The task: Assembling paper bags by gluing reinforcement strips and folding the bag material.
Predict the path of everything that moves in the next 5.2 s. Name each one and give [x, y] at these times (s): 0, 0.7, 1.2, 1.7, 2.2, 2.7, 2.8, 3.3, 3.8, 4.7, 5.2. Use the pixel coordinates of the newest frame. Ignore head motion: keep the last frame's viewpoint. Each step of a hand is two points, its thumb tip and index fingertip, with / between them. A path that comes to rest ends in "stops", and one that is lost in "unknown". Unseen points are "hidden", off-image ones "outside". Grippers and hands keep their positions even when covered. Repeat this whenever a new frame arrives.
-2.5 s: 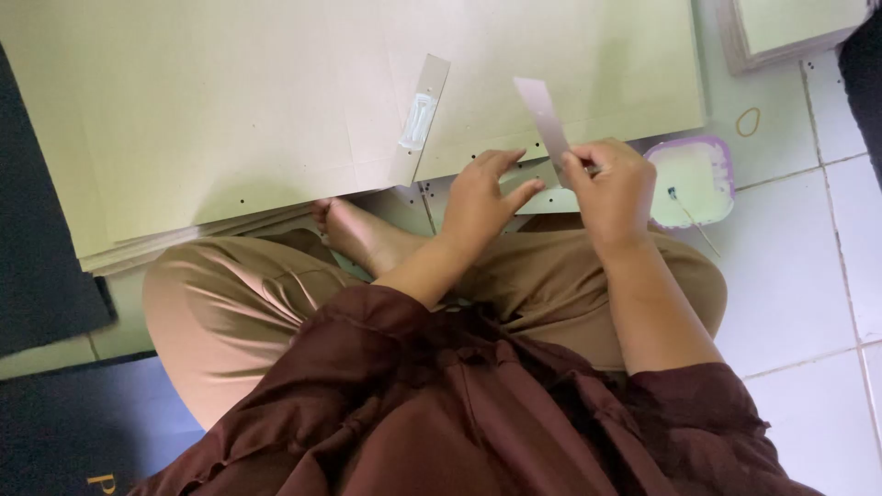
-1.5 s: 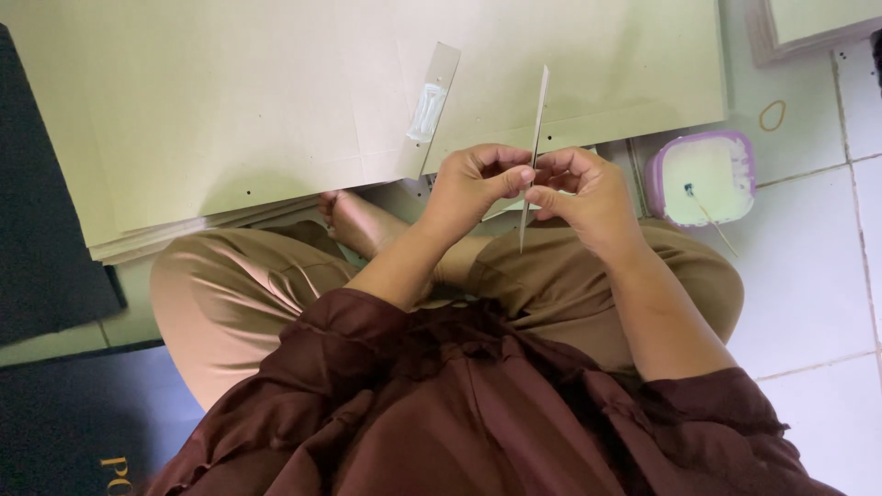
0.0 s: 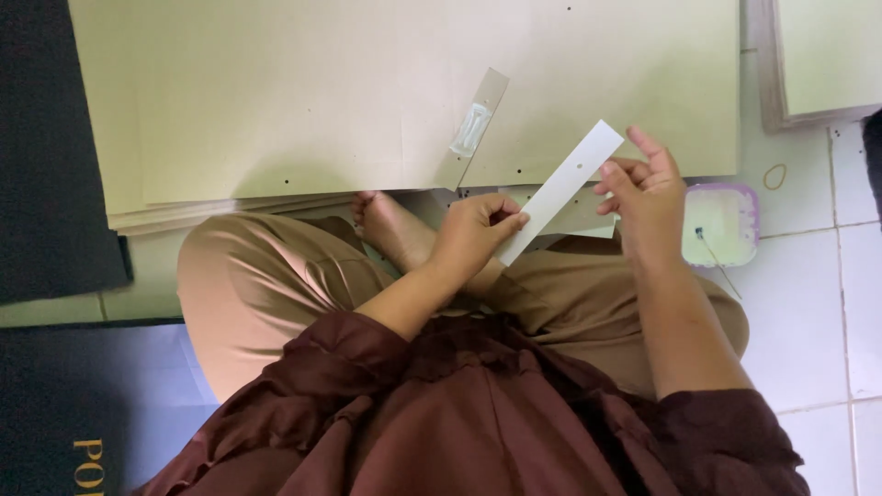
white cardboard strip with two holes: [558, 193] [491, 140] [481, 129] [478, 130] [479, 131] [475, 130] [475, 130] [474, 132] [471, 129] [477, 124] [463, 142]
left hand: [522, 220]/[518, 219] [450, 195]/[454, 191] [447, 184]/[446, 175] [447, 184]/[446, 174] [453, 186]/[449, 174] [444, 189]/[440, 176] [444, 188]/[438, 174] [456, 194]/[435, 174] [456, 186]/[436, 175] [468, 149]/[450, 133] [468, 173]/[459, 167]
right hand: [609, 164]/[630, 131] [531, 97]/[529, 79] [516, 81]/[519, 69] [511, 80]/[514, 70] [513, 79]/[518, 68] [509, 77]/[512, 71] [508, 75]/[512, 69] [507, 77]/[511, 72] [503, 75]/[507, 72] [499, 80]/[502, 72] [490, 109]/[485, 115]

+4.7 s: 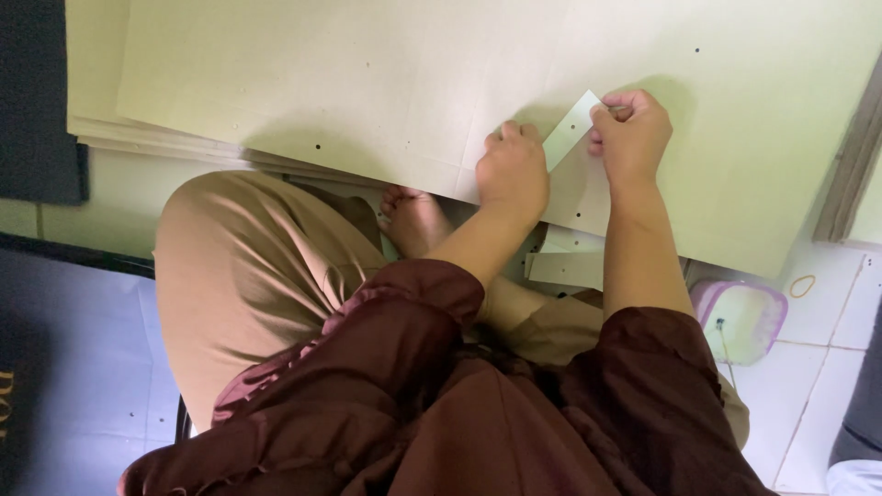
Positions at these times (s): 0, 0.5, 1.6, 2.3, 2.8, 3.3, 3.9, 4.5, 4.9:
white cardboard strip with two holes: [555, 147] [558, 173] [515, 218] [510, 213] [527, 218] [608, 200] [589, 241] [487, 189] [382, 126]
white cardboard strip with two holes: hidden hidden hidden [494, 200] [504, 205] [542, 159] [560, 122] stops
left hand: [533, 168]/[523, 146] [553, 209]/[540, 196] [506, 239]/[492, 246] [485, 205]/[488, 212] [492, 208]/[494, 218] [521, 156]/[518, 168] [537, 140]/[540, 168] [424, 266]/[389, 194] [123, 185]/[158, 158]
right hand: [599, 112]/[605, 104] [601, 150]/[585, 149] [511, 209]/[514, 215] [521, 214]/[531, 221] [544, 215]/[548, 226] [612, 209]/[621, 224] [611, 258]/[604, 270] [484, 204]/[488, 212] [405, 139]/[400, 129]

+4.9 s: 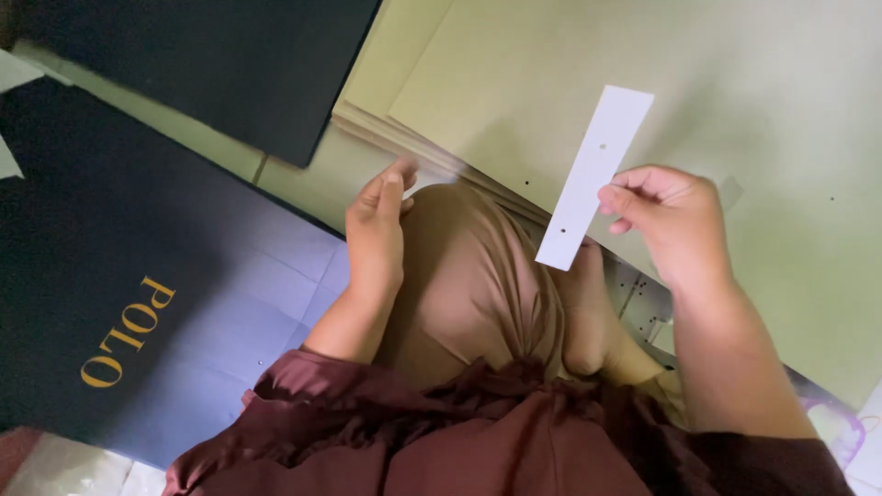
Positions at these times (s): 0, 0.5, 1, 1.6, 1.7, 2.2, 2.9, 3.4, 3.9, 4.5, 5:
white cardboard strip with two holes: [590, 182] [543, 151] [531, 149] [526, 155] [524, 153] [532, 132] [511, 136] [513, 137] [523, 151] [512, 156] [510, 159]
large beige paper sheet: [668, 145] [668, 145] [663, 150] [663, 165] [662, 166] [658, 167] [659, 161] [661, 154] [656, 157] [641, 152] [641, 152]
left hand: [393, 178]/[412, 164] [412, 111]/[386, 87] [441, 111]/[440, 126] [470, 147]/[475, 148] [471, 147]/[476, 150] [467, 136]/[480, 154] [478, 154]/[486, 142] [481, 144]/[482, 143] [466, 160]/[472, 146] [468, 157]/[474, 153] [468, 159]/[473, 154]
right hand: [607, 197]/[604, 188] [559, 138]/[551, 137] [544, 138]/[538, 137] [538, 142]/[534, 144] [535, 139]/[533, 142] [543, 122]/[539, 122] [523, 128]/[517, 135] [525, 129]/[519, 136] [530, 139]/[526, 133] [521, 146]/[518, 144] [520, 148]/[515, 146]

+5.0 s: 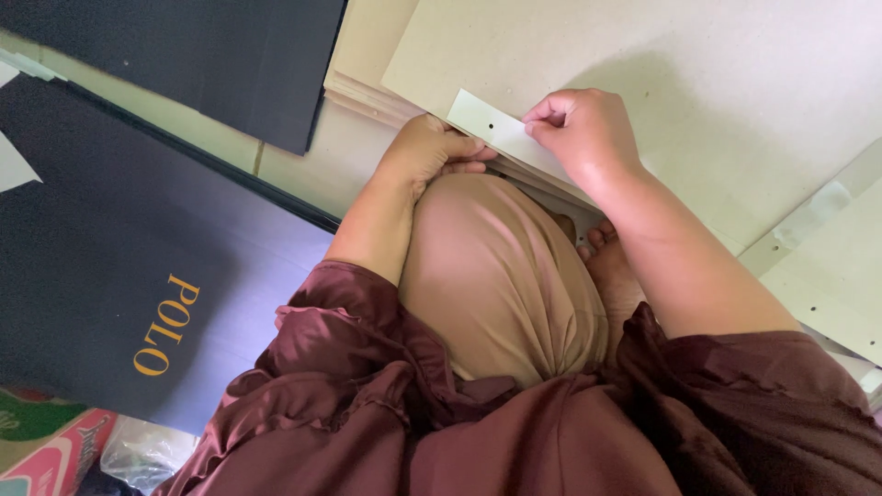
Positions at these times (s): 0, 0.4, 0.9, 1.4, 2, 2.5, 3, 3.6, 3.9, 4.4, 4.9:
white cardboard strip with two holes: [525, 142] [523, 142] [522, 143] [519, 140] [519, 142] [517, 142] [517, 139] [513, 142] [514, 142] [504, 139] [487, 131]
left hand: [476, 146]/[482, 137] [480, 136]/[481, 135] [479, 137]/[478, 140] [472, 130]/[471, 137] [473, 135]/[463, 136] [473, 135]/[464, 138] [473, 128]/[464, 132] [469, 130]/[458, 128] [468, 129]/[457, 129] [464, 128]/[450, 125] [453, 164]/[484, 109]
right hand: [537, 128]/[530, 126] [535, 128]/[527, 126] [533, 131]/[528, 129] [580, 157]/[584, 143] [578, 165]/[580, 156] [573, 166]/[579, 157] [563, 170]/[557, 156] [573, 160]/[556, 153] [557, 175]/[553, 160] [501, 173]/[479, 118] [497, 175]/[488, 120]

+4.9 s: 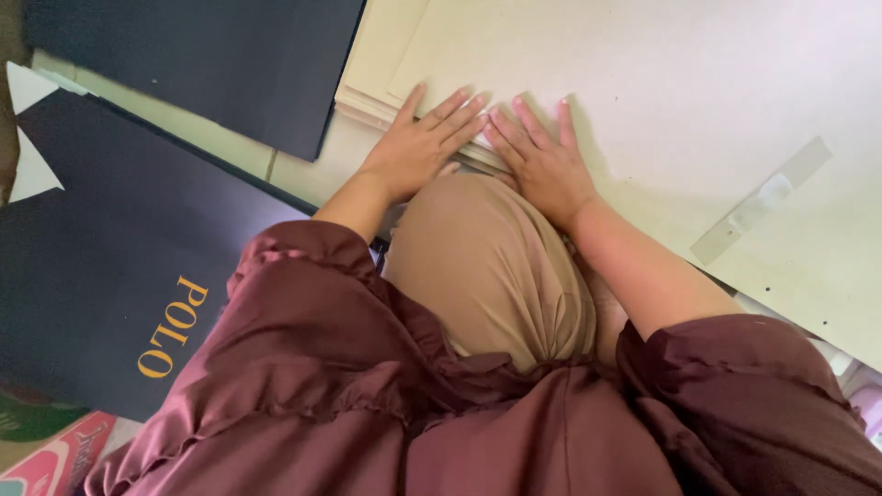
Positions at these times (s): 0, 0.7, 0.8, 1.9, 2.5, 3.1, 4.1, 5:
white cardboard strip with two holes: [487, 131] [490, 136] [484, 133] [536, 161] stops
white cardboard strip with two holes: [761, 201] [761, 201] [761, 201] [761, 201] [761, 201] [751, 193] [865, 303] outside
left hand: [456, 166]/[484, 114] [461, 160]/[482, 112] [462, 160]/[482, 108] [446, 162]/[471, 116] [694, 262]/[678, 223] [681, 245]/[654, 212] [749, 390]/[763, 369] [725, 358]/[735, 344]
right hand: [497, 175]/[488, 124] [508, 181]/[501, 135] [499, 171]/[485, 124] [724, 232]/[734, 215] [748, 301]/[767, 275] [758, 293]/[763, 271] [827, 394]/outside outside

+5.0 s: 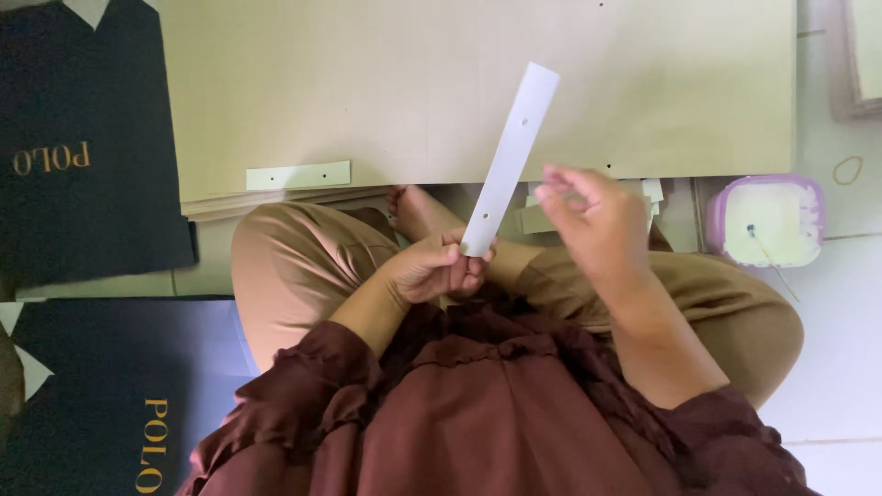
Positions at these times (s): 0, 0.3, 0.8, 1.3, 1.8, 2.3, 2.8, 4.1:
white cardboard strip with two holes: [507, 164] [505, 206] [510, 169] [725, 170] [681, 173] [520, 182] [513, 183] [515, 164]
left hand: [456, 247]/[485, 235] [422, 255]/[448, 269] [428, 213]/[443, 188] [526, 218]/[517, 168] [543, 216]/[538, 181] [420, 198]/[414, 151] [455, 210]/[451, 166] [504, 151]/[503, 169]
right hand: [542, 188]/[547, 166] [564, 199]/[552, 133] [577, 201]/[581, 155] [619, 245]/[588, 197] [589, 246]/[560, 209] [575, 201]/[578, 161] [574, 199]/[575, 163] [516, 180]/[515, 162]

